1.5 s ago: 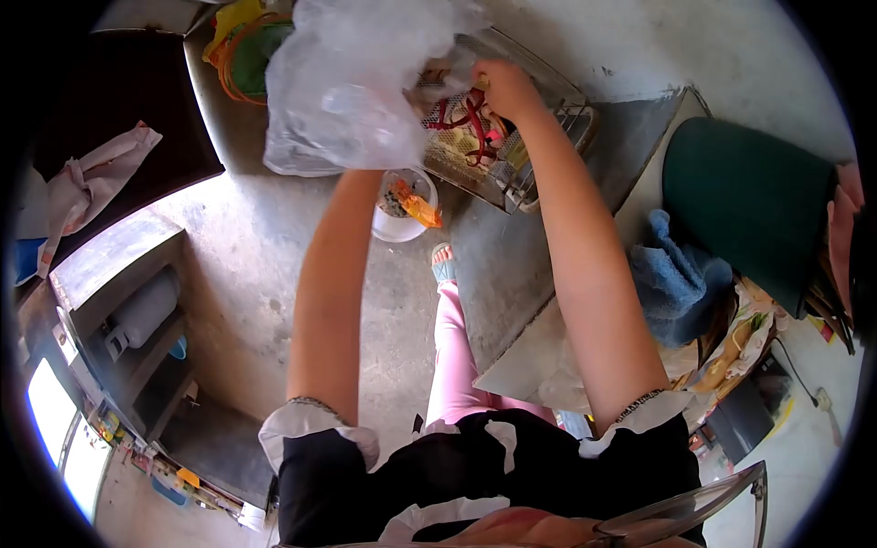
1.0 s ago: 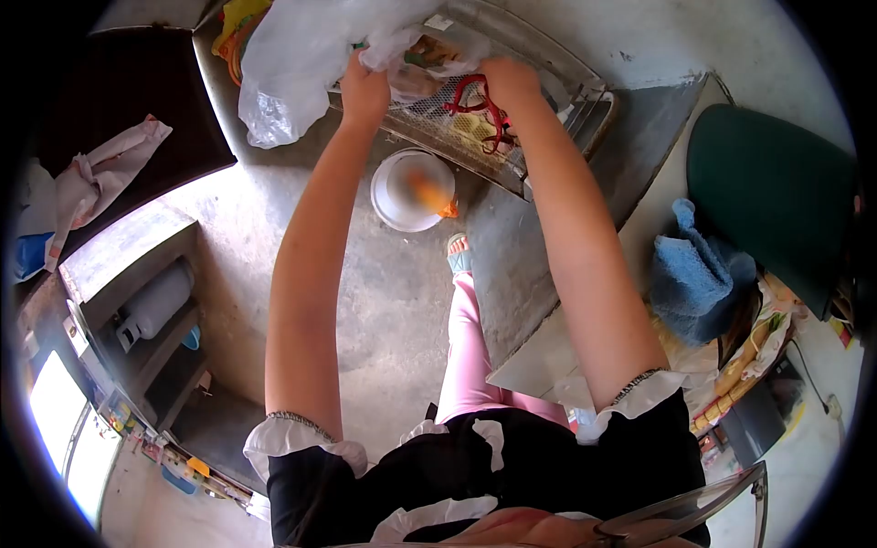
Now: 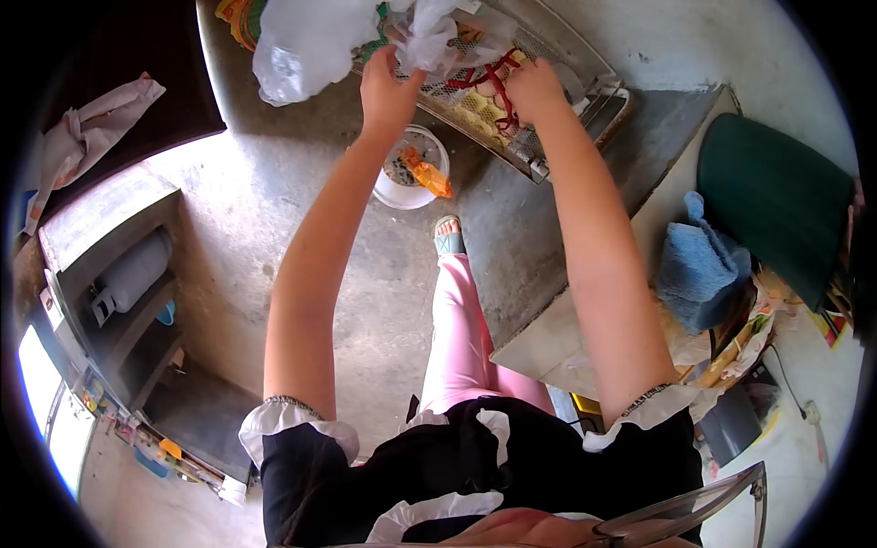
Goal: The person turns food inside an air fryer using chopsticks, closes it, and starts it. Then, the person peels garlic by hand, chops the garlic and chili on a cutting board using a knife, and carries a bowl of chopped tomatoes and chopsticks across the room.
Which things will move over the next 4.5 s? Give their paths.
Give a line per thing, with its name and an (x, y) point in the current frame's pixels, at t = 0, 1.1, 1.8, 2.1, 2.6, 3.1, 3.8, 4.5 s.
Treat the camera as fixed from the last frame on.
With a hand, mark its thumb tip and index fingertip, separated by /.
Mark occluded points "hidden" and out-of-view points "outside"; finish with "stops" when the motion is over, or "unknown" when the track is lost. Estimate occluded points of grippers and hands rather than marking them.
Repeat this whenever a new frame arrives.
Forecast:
translucent white plastic bag: (321, 44) (423, 46) stops
dried red chili: (502, 85) (570, 532) (693, 492) (710, 443) (713, 407) (710, 382) (709, 368) (706, 371)
cleaver with black handle: hidden hidden (730, 435) (713, 372) (716, 385) (721, 387) stops
left hand: (421, 69)/(396, 50) (532, 540)/(546, 515) (688, 501)/(684, 497) (705, 450)/(703, 445) (709, 416)/(707, 408) (707, 390)/(704, 383) (703, 377)/(699, 374) (702, 376)/(699, 373)
right hand: (520, 107)/(516, 94) (594, 540)/(594, 529) (704, 454)/(706, 444) (669, 405)/(684, 400) (690, 414)/(688, 406) (695, 413)/(688, 414) (707, 405)/(692, 409) (709, 403)/(693, 401)

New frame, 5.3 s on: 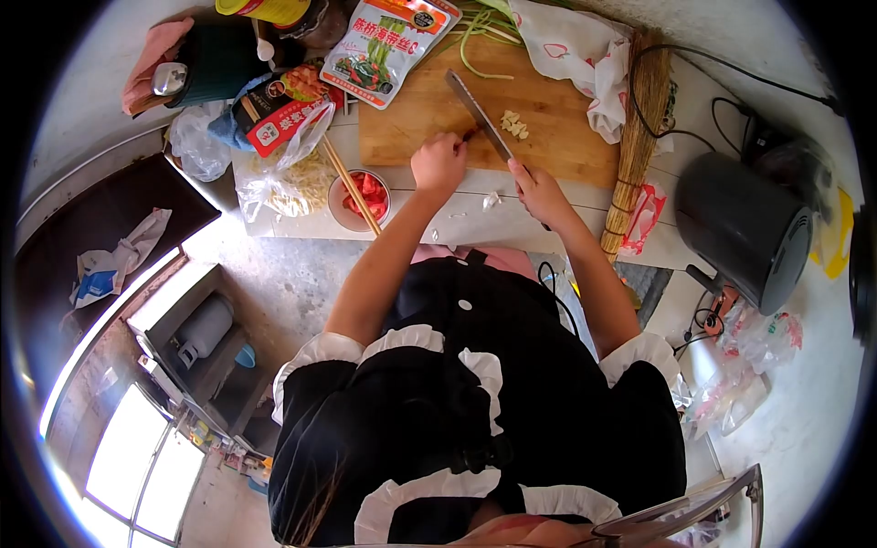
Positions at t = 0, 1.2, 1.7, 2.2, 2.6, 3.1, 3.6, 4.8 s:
dried red chili: (467, 136) (456, 122) (468, 122) (468, 123) (470, 121) (478, 138) (485, 138) (486, 132)
cleaver with black handle: (481, 119) (464, 111) (469, 116) (469, 114) (486, 135) (499, 130) (505, 134) (489, 138)
left hand: (462, 145)/(457, 148) (436, 136)/(436, 126) (466, 130)/(462, 126) (463, 132)/(461, 128) (464, 131)/(462, 128) (469, 144)/(466, 137) (474, 142)/(473, 138) (478, 140)/(475, 138)
right hand: (510, 161)/(521, 196) (489, 150)/(510, 180) (494, 157)/(503, 177) (489, 153)/(498, 177) (510, 177)/(515, 194) (529, 175)/(534, 187) (528, 201)/(530, 153) (513, 210)/(508, 169)

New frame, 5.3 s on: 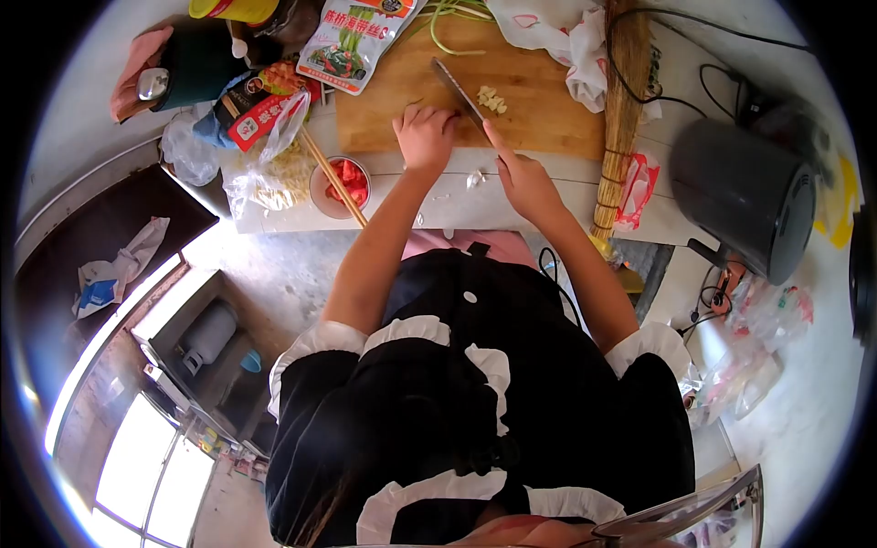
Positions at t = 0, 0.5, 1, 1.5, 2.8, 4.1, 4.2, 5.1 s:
dried red chili: (458, 114) (457, 114) (461, 115) (464, 116) (477, 108) stops
cleaver with black handle: (462, 96) (461, 99) (455, 95) (453, 92) (467, 122) (541, 131) (540, 130) (521, 143)
left hand: (452, 121)/(451, 116) (449, 123)/(449, 118) (454, 120)/(453, 119) (456, 120)/(455, 119) (401, 140)/(400, 154) (354, 247)/(365, 248) (346, 244)/(351, 247) (338, 217)/(344, 206)
right hand: (498, 163)/(488, 122) (496, 167)/(487, 118) (491, 173)/(482, 127) (484, 167)/(477, 124) (500, 192)/(497, 152) (542, 179)/(541, 182) (538, 177)/(538, 182) (372, 212)/(362, 195)

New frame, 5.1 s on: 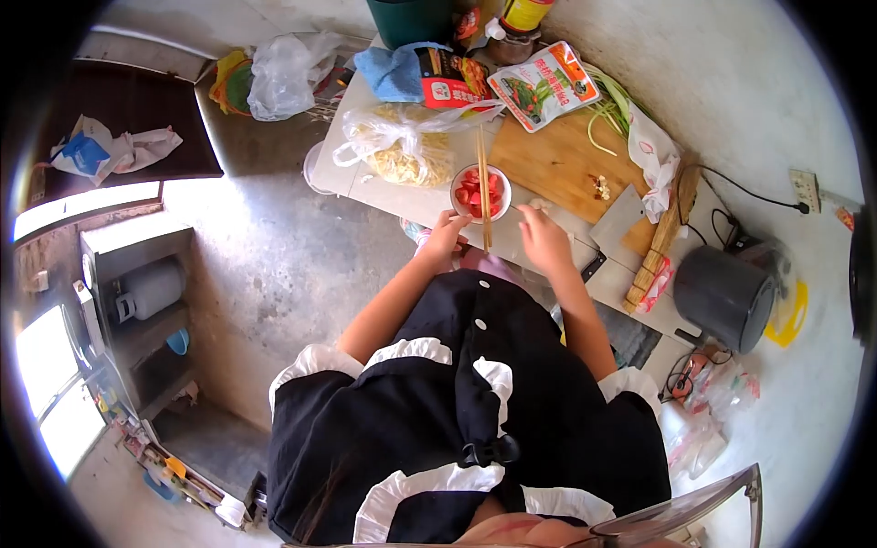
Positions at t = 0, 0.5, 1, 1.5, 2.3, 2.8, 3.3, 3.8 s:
white bowl of chopped tomatoes: (481, 193) (479, 191) (473, 207) (422, 267) (236, 376) (198, 393) (198, 447) (189, 476)
pair of wooden chopsticks: (484, 189) (483, 188) (512, 212) (508, 262) (234, 371) (187, 395) (191, 451) (185, 478)
left hand: (467, 217)/(462, 212) (453, 210)/(461, 207) (457, 223)/(456, 218) (417, 292)/(414, 273) (247, 391)/(247, 383) (208, 403)/(211, 395) (204, 450)/(206, 446) (195, 479)/(197, 477)
right hand: (526, 225)/(523, 209) (490, 212)/(482, 206) (509, 228)/(510, 222) (525, 284)/(518, 269) (248, 386)/(234, 392) (196, 403)/(186, 407) (192, 452)/(190, 457) (184, 476)/(183, 483)

